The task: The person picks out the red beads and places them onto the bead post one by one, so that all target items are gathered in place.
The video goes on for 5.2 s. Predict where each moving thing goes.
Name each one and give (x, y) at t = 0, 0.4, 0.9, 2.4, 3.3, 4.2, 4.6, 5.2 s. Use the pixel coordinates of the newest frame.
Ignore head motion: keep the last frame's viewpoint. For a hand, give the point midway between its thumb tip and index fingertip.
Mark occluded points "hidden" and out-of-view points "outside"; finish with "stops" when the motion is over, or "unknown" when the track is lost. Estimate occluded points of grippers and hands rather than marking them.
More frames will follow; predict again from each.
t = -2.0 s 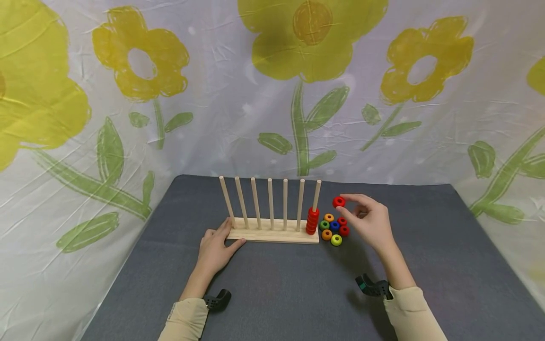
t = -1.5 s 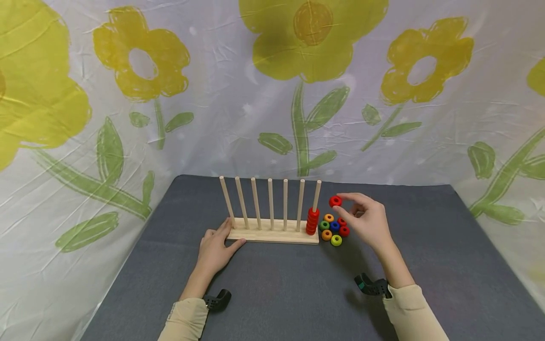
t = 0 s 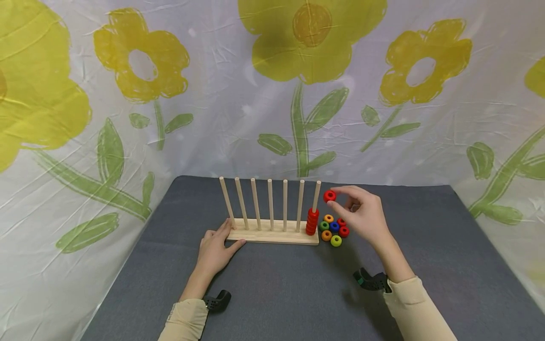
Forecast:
red bead: (330, 196) (330, 192) (330, 188) (328, 180) (322, 179) (319, 182) (319, 183) (313, 211)
right hand: (321, 197) (322, 193) (322, 188) (320, 183) (314, 181) stops

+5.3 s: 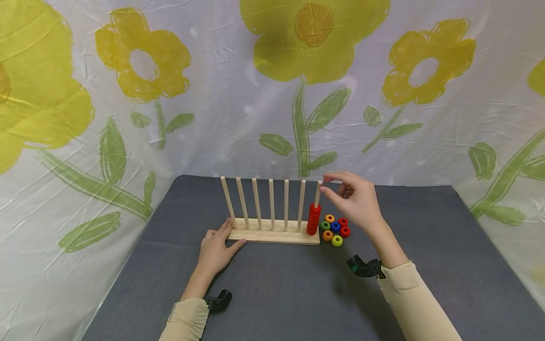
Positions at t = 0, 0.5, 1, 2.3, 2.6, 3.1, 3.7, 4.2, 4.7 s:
right hand: (314, 184) (318, 187) (328, 197) (333, 218) (335, 220) (340, 222) (341, 228) (338, 233) (338, 235)

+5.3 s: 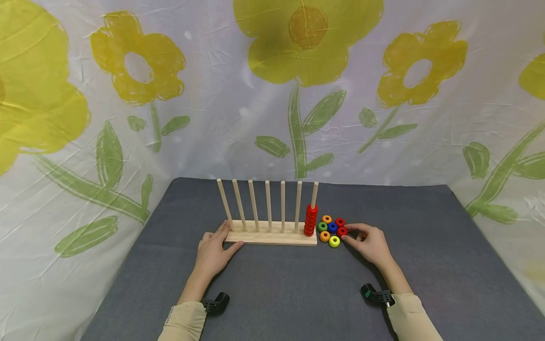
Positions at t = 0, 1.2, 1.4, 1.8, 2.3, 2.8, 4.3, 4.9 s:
red bead: (342, 231) (344, 229) (344, 227) (344, 225) (345, 223) (345, 219) (337, 216) (331, 217)
right hand: (335, 231) (336, 229) (336, 228) (336, 226) (337, 223) (337, 219) (329, 217) (324, 218)

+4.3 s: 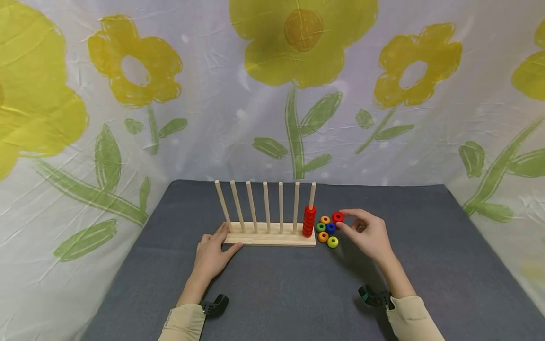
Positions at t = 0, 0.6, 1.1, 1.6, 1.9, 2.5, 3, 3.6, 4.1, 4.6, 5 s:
red bead: (338, 217) (333, 218) (329, 219) (324, 221) (323, 222) (323, 218) (322, 214) (320, 208) (320, 204) (321, 199) (320, 195)
right hand: (330, 218) (325, 219) (321, 221) (317, 222) (316, 223) (316, 219) (314, 216) (313, 210) (313, 206) (313, 201) (313, 197)

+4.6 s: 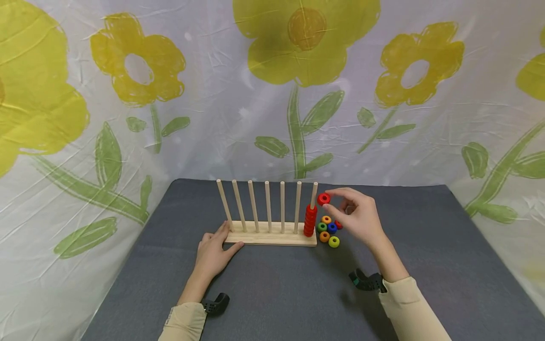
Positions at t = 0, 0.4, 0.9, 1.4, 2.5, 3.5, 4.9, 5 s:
red bead: (324, 199) (323, 195) (323, 193) (323, 190) (325, 183) (322, 181) (316, 184) (316, 184)
right hand: (316, 200) (316, 197) (317, 194) (317, 191) (318, 186) (315, 183) (309, 186) (309, 186)

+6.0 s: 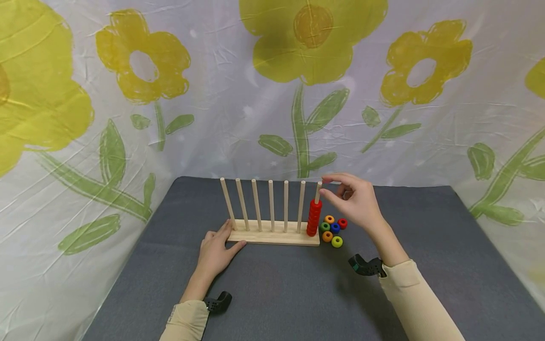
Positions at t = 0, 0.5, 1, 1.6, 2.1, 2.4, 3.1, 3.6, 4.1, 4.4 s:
right hand: (314, 187) (316, 188) (319, 191) (324, 196) (327, 200) (329, 203) (333, 209) (334, 213) (335, 217) (335, 219)

